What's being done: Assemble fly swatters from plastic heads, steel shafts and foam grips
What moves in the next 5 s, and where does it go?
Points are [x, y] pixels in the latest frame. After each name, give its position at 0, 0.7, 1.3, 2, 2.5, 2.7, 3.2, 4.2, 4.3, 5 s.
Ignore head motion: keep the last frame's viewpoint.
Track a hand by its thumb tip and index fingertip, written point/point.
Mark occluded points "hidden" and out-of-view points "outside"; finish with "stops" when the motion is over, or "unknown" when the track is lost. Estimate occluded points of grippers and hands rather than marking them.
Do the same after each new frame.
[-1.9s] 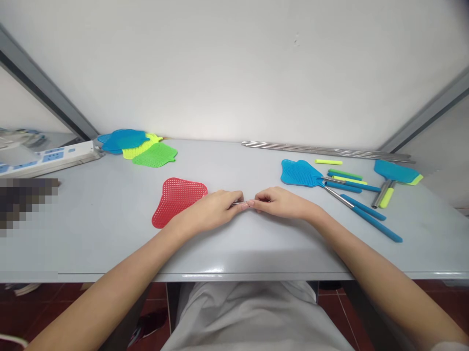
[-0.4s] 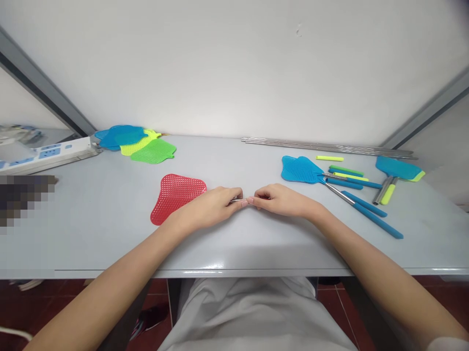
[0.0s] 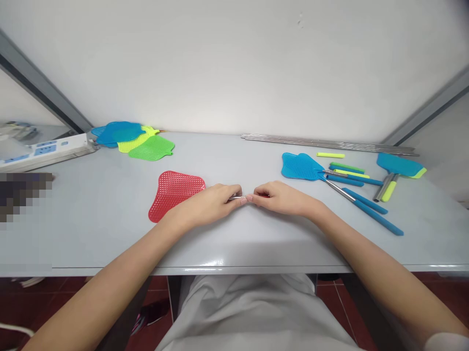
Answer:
red fly swatter with steel shaft and red grip: [180, 192] [180, 192] [181, 192] [180, 192] [181, 192] [181, 192] [181, 193] [181, 197] [181, 199] [185, 202]
right hand: [250, 199]/[269, 206] [249, 199]/[270, 205] [248, 199]/[269, 206] [249, 199]/[270, 206] [250, 199]/[269, 206] [250, 200]/[270, 207] [249, 200]/[271, 206] [250, 200]/[265, 210] [250, 200]/[264, 211] [250, 202]/[261, 216]

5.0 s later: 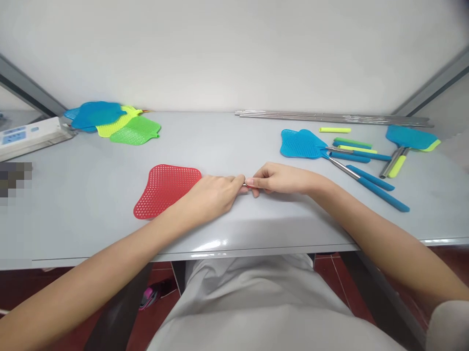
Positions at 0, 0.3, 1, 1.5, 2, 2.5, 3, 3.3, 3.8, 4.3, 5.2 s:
red fly swatter with steel shaft and red grip: [173, 188] [172, 187] [172, 180] [171, 181] [170, 181] [166, 180] stops
left hand: [241, 191]/[234, 193] [248, 188]/[237, 195] [241, 181]/[223, 192] [242, 183]/[223, 193] [242, 183]/[223, 193] [241, 187]/[228, 194] [241, 188]/[228, 193] [242, 186]/[228, 193] [242, 187]/[228, 194] [241, 186]/[226, 194] [241, 184]/[222, 197]
right hand: [245, 185]/[257, 199] [247, 184]/[258, 197] [256, 178]/[262, 188] [251, 179]/[256, 191] [251, 179]/[257, 190] [245, 187]/[253, 194] [245, 187]/[253, 194] stops

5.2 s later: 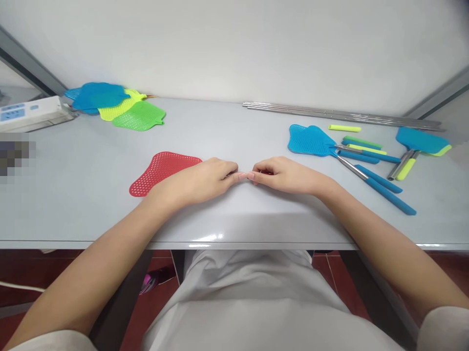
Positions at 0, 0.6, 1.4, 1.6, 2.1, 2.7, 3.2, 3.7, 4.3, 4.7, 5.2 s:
left hand: [248, 177]/[226, 189] [249, 176]/[226, 190] [248, 178]/[229, 189] [249, 179]/[231, 189] [247, 179]/[230, 188] [243, 182]/[229, 188] [245, 181]/[230, 188] [243, 183]/[228, 188] stops

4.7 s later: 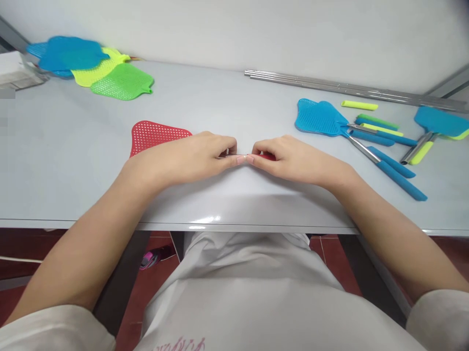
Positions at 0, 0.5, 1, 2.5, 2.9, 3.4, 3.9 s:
red fly swatter with steel shaft and red grip: [159, 139] [159, 139] [159, 139] [175, 149] [177, 147] [181, 153] [181, 153]
right hand: [250, 159]/[264, 170] [250, 159]/[263, 169] [249, 160]/[265, 170] [260, 151]/[286, 161] [265, 149]/[293, 158] [265, 155]/[288, 163] [259, 158]/[286, 163]

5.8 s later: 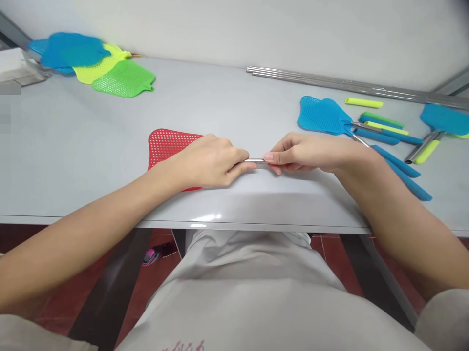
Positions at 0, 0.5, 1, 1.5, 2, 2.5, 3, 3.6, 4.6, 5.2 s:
red fly swatter with steel shaft and red grip: [182, 154] [178, 147] [188, 159] [192, 113] [186, 103] [177, 105] [178, 106] [179, 107] [191, 111] [192, 110]
left hand: [252, 169]/[229, 173] [253, 163]/[228, 168] [229, 109]/[227, 107] [192, 75]/[188, 77] [184, 76]/[197, 81] [181, 82]/[187, 78] [187, 81]/[191, 80] [187, 81]/[189, 81] [200, 86]/[194, 93] [207, 91]/[192, 96]
right hand: [260, 160]/[282, 175] [260, 154]/[276, 172] [268, 150]/[279, 168] [284, 129]/[288, 149] [285, 124]/[290, 144] [265, 131]/[279, 155] [265, 130]/[279, 155] [264, 130]/[277, 155] [263, 131]/[278, 157] [261, 131]/[287, 155]

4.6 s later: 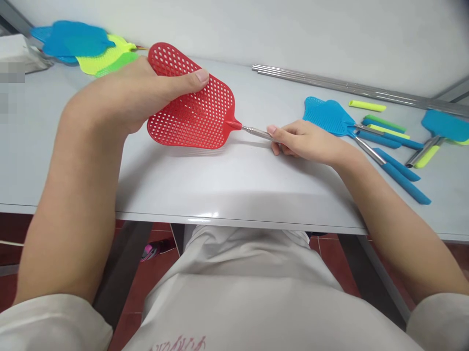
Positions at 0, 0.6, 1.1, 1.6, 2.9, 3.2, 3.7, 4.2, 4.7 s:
red fly swatter with steel shaft and red grip: [196, 105] [198, 104] [203, 111] [208, 113] [199, 124] [199, 127] [205, 130] [207, 127] [203, 119]
left hand: [207, 81]/[199, 88] [215, 85]/[198, 90] [218, 88]/[207, 94] [222, 90]/[212, 102] [215, 107]/[217, 115] [216, 108]/[215, 115] [223, 114]/[219, 123] [223, 113]/[216, 122] [219, 98]/[214, 111]
right hand: [268, 129]/[281, 155] [266, 129]/[291, 153] [269, 133]/[292, 154] [275, 134]/[298, 157] [261, 149]/[259, 171] [256, 148]/[255, 171] [258, 150]/[263, 168] [258, 148]/[264, 166] [263, 141]/[259, 170]

